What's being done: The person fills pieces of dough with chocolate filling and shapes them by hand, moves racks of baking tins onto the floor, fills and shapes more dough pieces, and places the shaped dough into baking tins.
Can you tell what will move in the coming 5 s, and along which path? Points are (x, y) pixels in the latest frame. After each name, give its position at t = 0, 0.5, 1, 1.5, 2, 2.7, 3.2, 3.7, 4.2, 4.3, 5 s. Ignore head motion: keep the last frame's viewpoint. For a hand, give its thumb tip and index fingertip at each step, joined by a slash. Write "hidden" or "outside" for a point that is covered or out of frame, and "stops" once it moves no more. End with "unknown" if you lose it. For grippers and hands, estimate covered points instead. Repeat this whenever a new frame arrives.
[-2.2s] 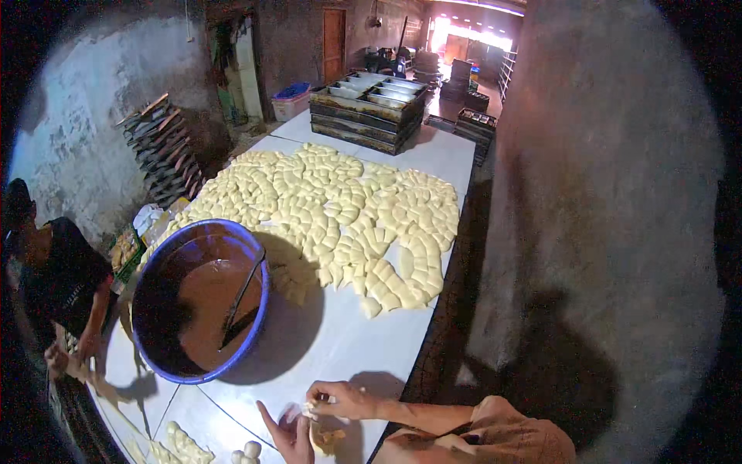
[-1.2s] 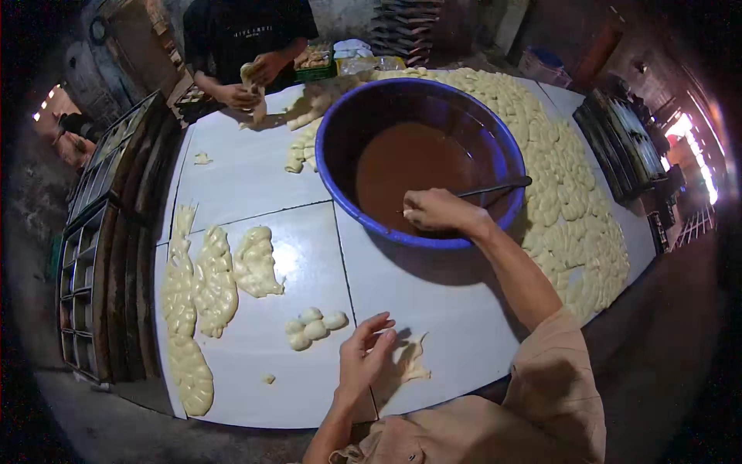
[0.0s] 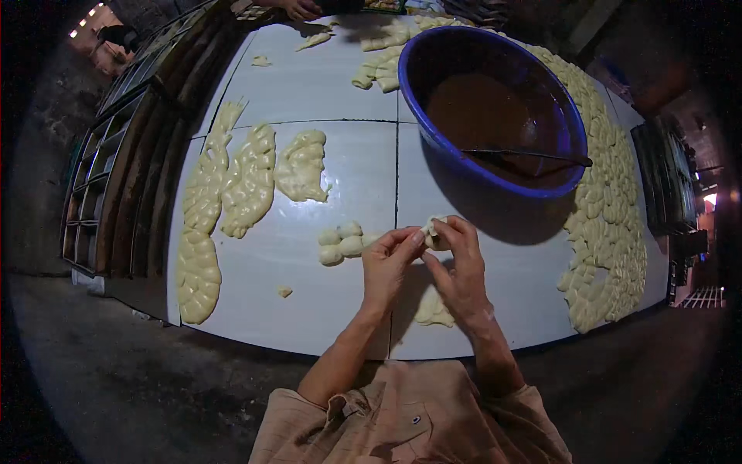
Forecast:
filled dough piece: (436, 233) (424, 231) (415, 250) (411, 272) (372, 230) (371, 223) stops
filled dough piece: (434, 307) (434, 307) (434, 307) (434, 307) (434, 307) (439, 306) (457, 302) (471, 297) (503, 308) (516, 290) (463, 269)
left hand: (415, 231)/(419, 228) (418, 234)/(417, 223) (415, 251)/(417, 240) (409, 265)/(410, 256) (353, 236)/(340, 210) (432, 315)/(420, 294) (442, 305)/(443, 278) (458, 307)/(459, 258) (451, 294)/(460, 275) (454, 298)/(458, 269) (452, 274)/(451, 258)
right hand: (427, 253)/(436, 221) (427, 238)/(426, 228) (415, 265)/(419, 254) (409, 260)/(419, 252) (384, 223)/(382, 212) (450, 301)/(452, 290) (455, 301)/(454, 291) (463, 298)/(462, 290) (496, 302)/(498, 294) (517, 289)/(518, 280) (469, 268)/(465, 259)

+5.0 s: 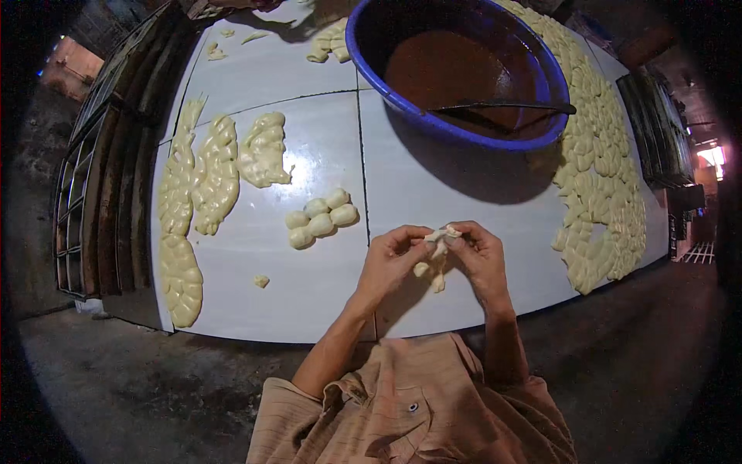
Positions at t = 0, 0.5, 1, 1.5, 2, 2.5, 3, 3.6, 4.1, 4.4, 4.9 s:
filled dough piece: (442, 237) (438, 229) (447, 112) (448, 134) (406, 188) (396, 200) (389, 241) (366, 209) (367, 203) stops
filled dough piece: (432, 271) (432, 271) (432, 271) (432, 271) (432, 271) (432, 271) (432, 271) (432, 271) (430, 268) (451, 259) (417, 261)
left hand: (430, 243)/(428, 226) (465, 251)/(439, 184) (424, 221)/(420, 200) (421, 160)/(444, 158) (397, 191)/(400, 182) (394, 199)/(398, 190) (384, 236)/(388, 228) (324, 234)/(316, 217) (397, 272)/(382, 247) (448, 283)/(434, 257) (408, 277)/(394, 238)
right hand: (448, 235)/(444, 225) (453, 216)/(446, 202) (446, 115)/(449, 115) (460, 104)/(452, 108) (410, 207)/(409, 184) (405, 224)/(401, 197) (398, 232)/(403, 218) (378, 205)/(372, 191) (433, 273)/(436, 255) (454, 252)/(451, 237) (415, 256)/(415, 230)

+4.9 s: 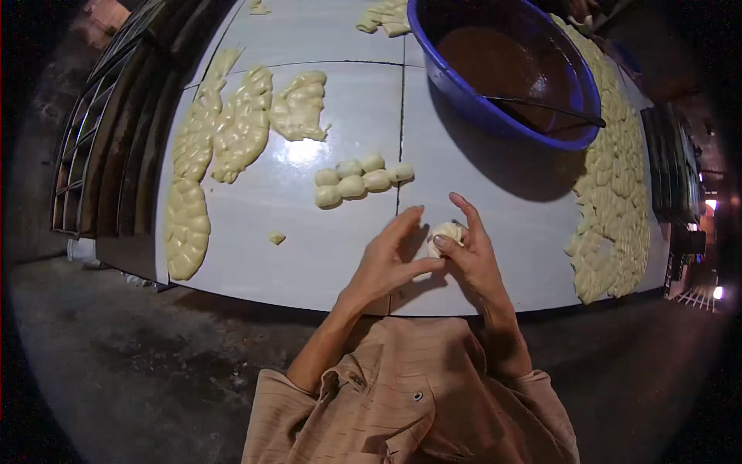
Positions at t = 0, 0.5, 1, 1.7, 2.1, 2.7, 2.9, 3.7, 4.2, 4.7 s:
filled dough piece: (445, 238) (429, 237) (394, 268) (409, 268) (410, 233) (453, 208) (465, 198) (489, 106) (468, 129) (419, 163)
left hand: (433, 253)/(423, 213) (406, 238)/(412, 231) (372, 262)/(372, 252) (290, 239)/(288, 231) (314, 265)/(266, 214) (472, 231)/(445, 165) (488, 221)/(457, 154) (442, 192)/(438, 172) (446, 139)/(466, 142) (411, 170)/(412, 159)
right hand: (444, 232)/(445, 207) (423, 238)/(422, 225) (412, 275)/(410, 270) (394, 275)/(396, 275) (413, 231)/(406, 220) (447, 217)/(452, 196) (477, 188)/(472, 176) (484, 106)/(485, 109) (483, 104)/(476, 107) (417, 189)/(423, 159)

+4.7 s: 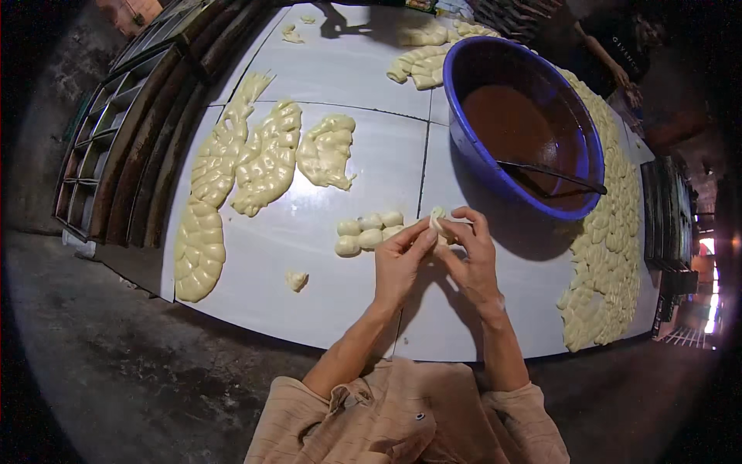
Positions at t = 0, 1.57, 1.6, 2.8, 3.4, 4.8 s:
filled dough piece: (439, 225) (416, 240) (429, 231) hidden hidden hidden
cluster of dough balls: (369, 233) (369, 233) (369, 233) (381, 230) (265, 234) (117, 209)
left hand: (430, 229)/(431, 217) (390, 230)/(396, 224) (388, 228)/(387, 214) (376, 251)/(371, 208) (236, 252)/(236, 222) (89, 195)/(90, 196)
right hand: (434, 248)/(443, 220) (422, 247)/(423, 235) (432, 234)/(432, 224) (393, 248)/(393, 209) (266, 249)/(274, 214) (97, 187)/(122, 156)

